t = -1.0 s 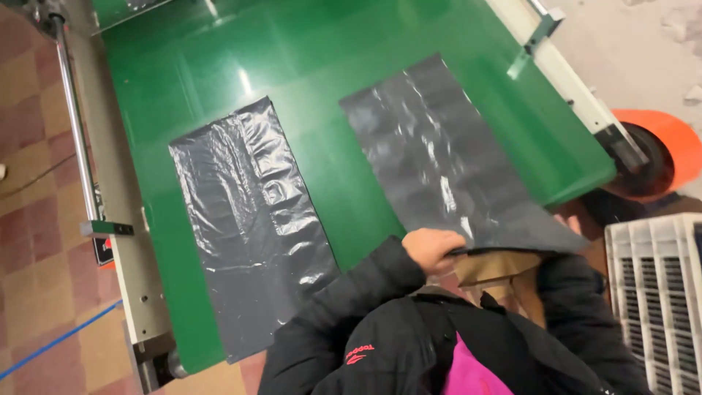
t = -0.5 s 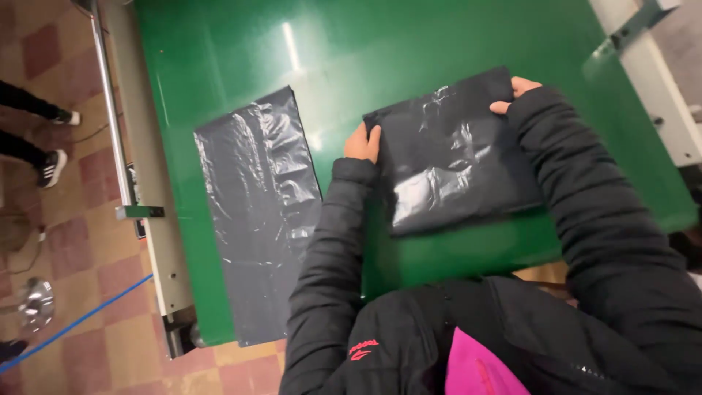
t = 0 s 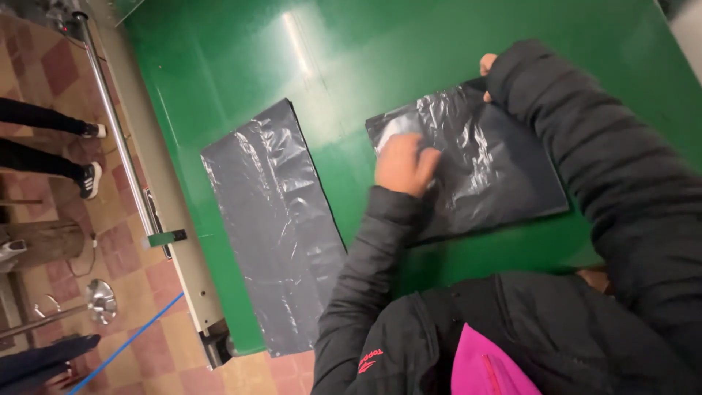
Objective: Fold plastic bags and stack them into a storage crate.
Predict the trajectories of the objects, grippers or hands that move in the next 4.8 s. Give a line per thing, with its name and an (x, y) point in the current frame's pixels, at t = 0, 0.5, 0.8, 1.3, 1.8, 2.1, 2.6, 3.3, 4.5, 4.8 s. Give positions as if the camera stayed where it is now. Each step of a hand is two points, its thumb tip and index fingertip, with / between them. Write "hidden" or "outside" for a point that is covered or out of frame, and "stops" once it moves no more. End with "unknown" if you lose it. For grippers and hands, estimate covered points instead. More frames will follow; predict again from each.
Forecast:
dark gray plastic bag: (472, 162) (460, 179) (464, 190) (490, 187) (493, 189) (481, 209) stops
dark gray plastic bag: (274, 225) (274, 225) (274, 225) (274, 225) (274, 225) (274, 225) (288, 233) (317, 194) (309, 243) (304, 219)
left hand: (434, 153)/(419, 137) (356, 183)/(400, 177) (423, 245)/(402, 223) (463, 181)/(467, 211) (440, 222)/(415, 205) (340, 341)/(323, 321) (263, 353)/(261, 347) (221, 186)/(219, 185) (226, 268)/(234, 257) (301, 247)/(311, 234)
right hand: (481, 99)/(484, 67) (528, 198)/(515, 197) (523, 207)/(519, 205) (497, 234)/(488, 227) (516, 212)/(551, 183) (372, 327)/(346, 318) (365, 313)/(361, 307) (286, 154)/(285, 147) (292, 249)/(291, 250) (286, 207)/(279, 194)

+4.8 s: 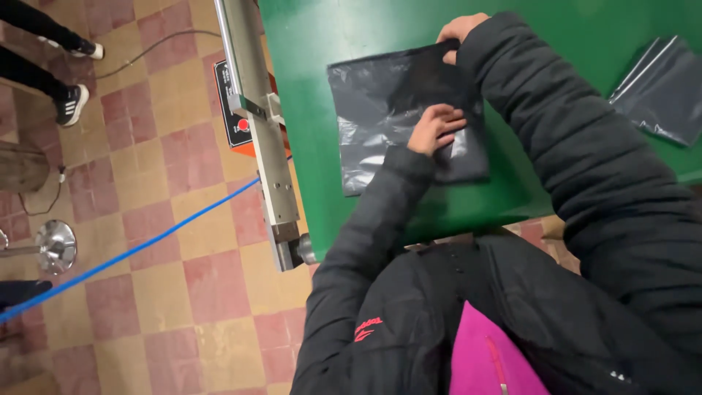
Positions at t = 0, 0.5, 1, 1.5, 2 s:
dark gray plastic bag: (406, 118) (409, 149) (437, 150) (462, 154) (456, 149)
left hand: (442, 118)/(451, 108) (326, 151)/(334, 140) (408, 204)/(402, 199) (453, 142)/(434, 130) (480, 118)/(476, 114)
right hand: (447, 60)/(440, 44) (470, 154)/(458, 150) (432, 201)/(418, 177) (480, 179)/(475, 172) (490, 162)/(495, 153)

